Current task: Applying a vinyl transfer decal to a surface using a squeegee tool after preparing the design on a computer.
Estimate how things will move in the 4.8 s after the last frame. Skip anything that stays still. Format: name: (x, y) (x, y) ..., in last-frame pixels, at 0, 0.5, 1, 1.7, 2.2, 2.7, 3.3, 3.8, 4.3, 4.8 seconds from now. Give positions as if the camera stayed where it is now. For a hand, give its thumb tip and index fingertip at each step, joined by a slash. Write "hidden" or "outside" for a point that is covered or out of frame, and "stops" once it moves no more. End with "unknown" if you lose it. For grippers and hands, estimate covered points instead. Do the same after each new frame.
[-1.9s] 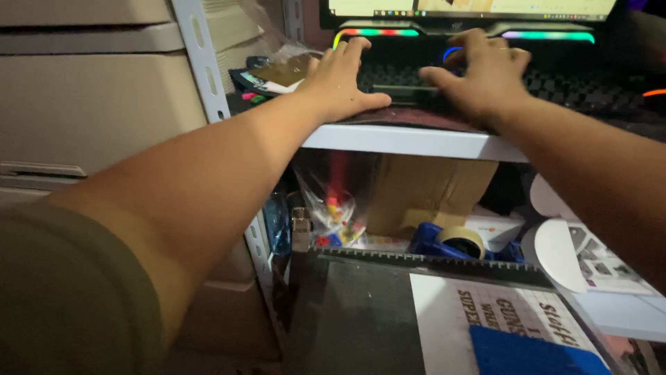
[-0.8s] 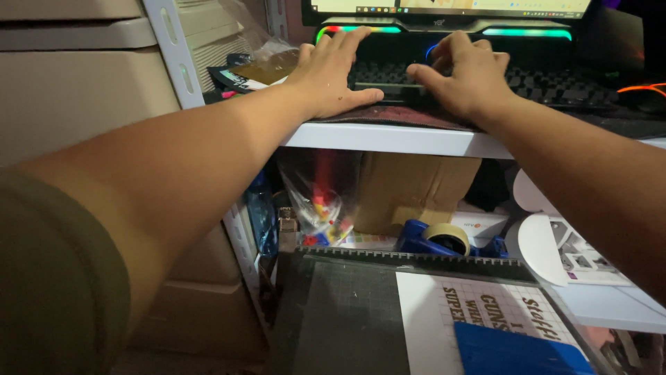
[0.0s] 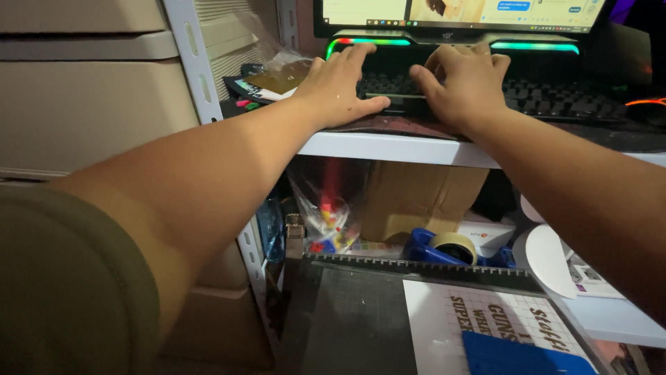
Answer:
left hand: (388, 101)/(374, 51) (388, 95)/(361, 69) (389, 96)/(358, 77) (388, 96)/(359, 74) (387, 96)/(360, 74) (387, 102)/(363, 74) stops
right hand: (413, 68)/(428, 75) (440, 73)/(488, 68) (416, 89)/(437, 76) (428, 88)/(446, 65) (409, 91)/(430, 73) (417, 90)/(422, 93) (411, 74)/(433, 61) (452, 78)/(469, 86) (399, 96)/(408, 90) (393, 97)/(407, 83)

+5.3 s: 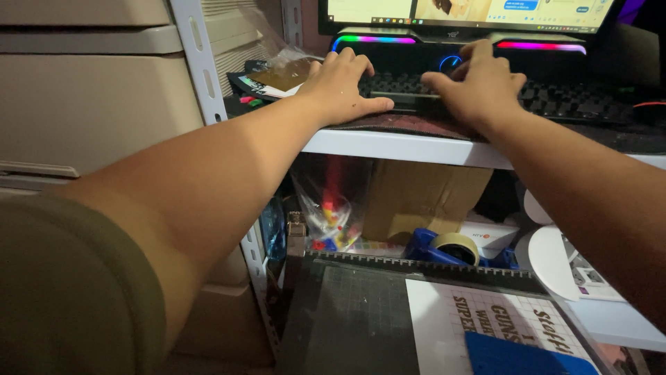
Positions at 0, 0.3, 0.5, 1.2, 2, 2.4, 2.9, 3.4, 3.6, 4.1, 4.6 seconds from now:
left hand: (393, 103)/(372, 75) (391, 101)/(371, 73) (392, 102)/(370, 72) (391, 100)/(370, 72) (393, 101)/(372, 75) (395, 104)/(378, 85) (395, 102)/(372, 73) (395, 106)/(374, 81) (398, 108)/(391, 81) (397, 102)/(381, 54) (395, 99)/(376, 62)
right hand: (424, 76)/(460, 56) (418, 81)/(446, 64) (418, 76)/(447, 70) (384, 74)/(391, 79) (418, 89)/(443, 64) (427, 77)/(428, 80) (419, 74)/(428, 71) (404, 94)/(410, 79) (413, 85)/(429, 63) (410, 77)/(419, 77) (409, 71)/(421, 74)

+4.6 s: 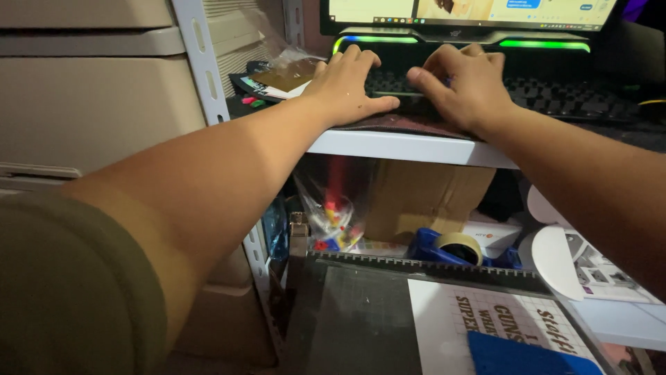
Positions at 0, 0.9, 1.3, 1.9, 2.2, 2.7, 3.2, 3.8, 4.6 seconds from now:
left hand: (397, 101)/(378, 64) (398, 96)/(377, 68) (396, 96)/(375, 67) (396, 95)/(374, 66) (395, 98)/(375, 65) (396, 103)/(375, 64) (398, 101)/(378, 82) (406, 105)/(382, 70) (400, 92)/(376, 73)
right hand: (412, 73)/(424, 75) (451, 62)/(485, 80) (448, 65)/(481, 83) (447, 65)/(484, 80) (453, 64)/(467, 71) (420, 81)/(418, 66) (459, 73)/(452, 75) (443, 70)/(438, 77) (478, 65)/(496, 77)

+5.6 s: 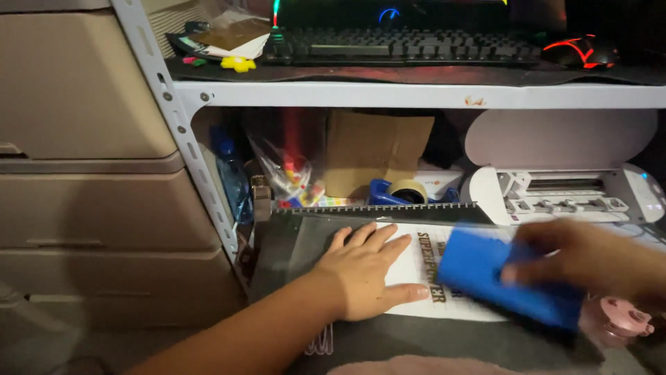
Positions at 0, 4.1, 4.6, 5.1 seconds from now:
blue squeegee with black felt edge: (510, 279) hidden hidden (620, 214)
clear cutting mat with gold-lettered decal sheet: (421, 290) (476, 152) (462, 166) (416, 276)
left hand: (428, 289)/(410, 235) outside outside (418, 202)/(429, 183)

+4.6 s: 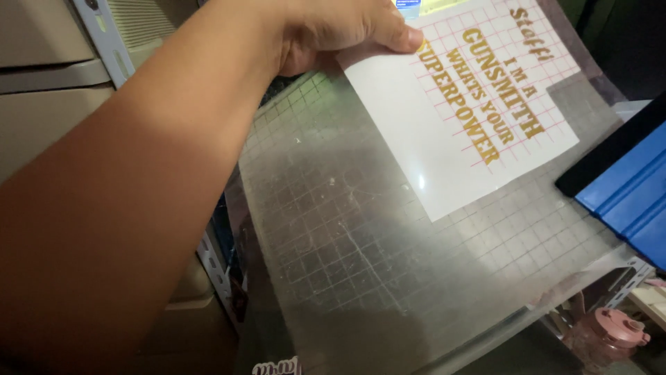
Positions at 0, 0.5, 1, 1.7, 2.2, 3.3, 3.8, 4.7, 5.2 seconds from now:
blue squeegee with black felt edge: hidden (572, 230) (460, 289) (448, 289) (448, 286) (485, 290) (490, 284) (475, 284) (464, 284)
clear cutting mat with gold-lettered decal sheet: (425, 198) (403, 304) (408, 315) stops
left hand: (418, 45)/(418, 56) (395, 232)/(404, 213) (419, 272)/(419, 254) (420, 272)/(419, 253) (418, 275)/(420, 254) (425, 284)/(414, 265) (425, 287)/(420, 267) (423, 285)/(414, 261) (433, 308)/(405, 249)

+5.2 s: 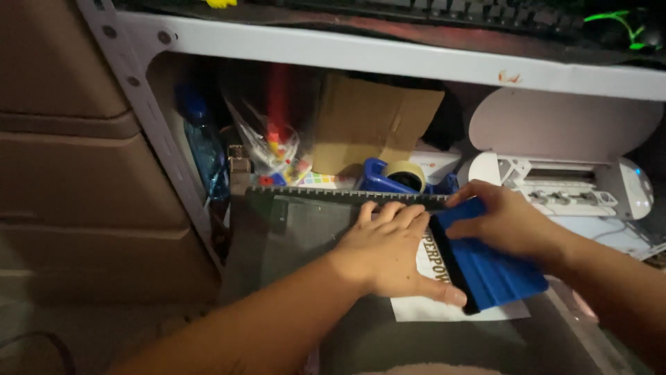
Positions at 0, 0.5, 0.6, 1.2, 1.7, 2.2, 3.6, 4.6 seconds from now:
blue squeegee with black felt edge: (487, 262) (489, 259) (494, 260) (488, 265) (479, 247) (491, 268) (503, 257) (473, 257)
clear cutting mat with gold-lettered decal sheet: (418, 297) (418, 291) (418, 290) (417, 291) (417, 288) (416, 292) (394, 301) (396, 291)
left hand: (465, 298)/(426, 212) (462, 302)/(424, 215) (460, 301)/(426, 219) (461, 300)/(424, 213) (459, 300)/(421, 212) (461, 303)/(426, 212) (437, 307)/(414, 218) (486, 279)/(448, 211)
right hand: (456, 229)/(451, 206) (446, 221)/(453, 220) (452, 223)/(459, 219) (450, 229)/(458, 225) (441, 219)/(449, 215) (451, 229)/(463, 225) (471, 224)/(483, 219) (478, 273)/(481, 263)

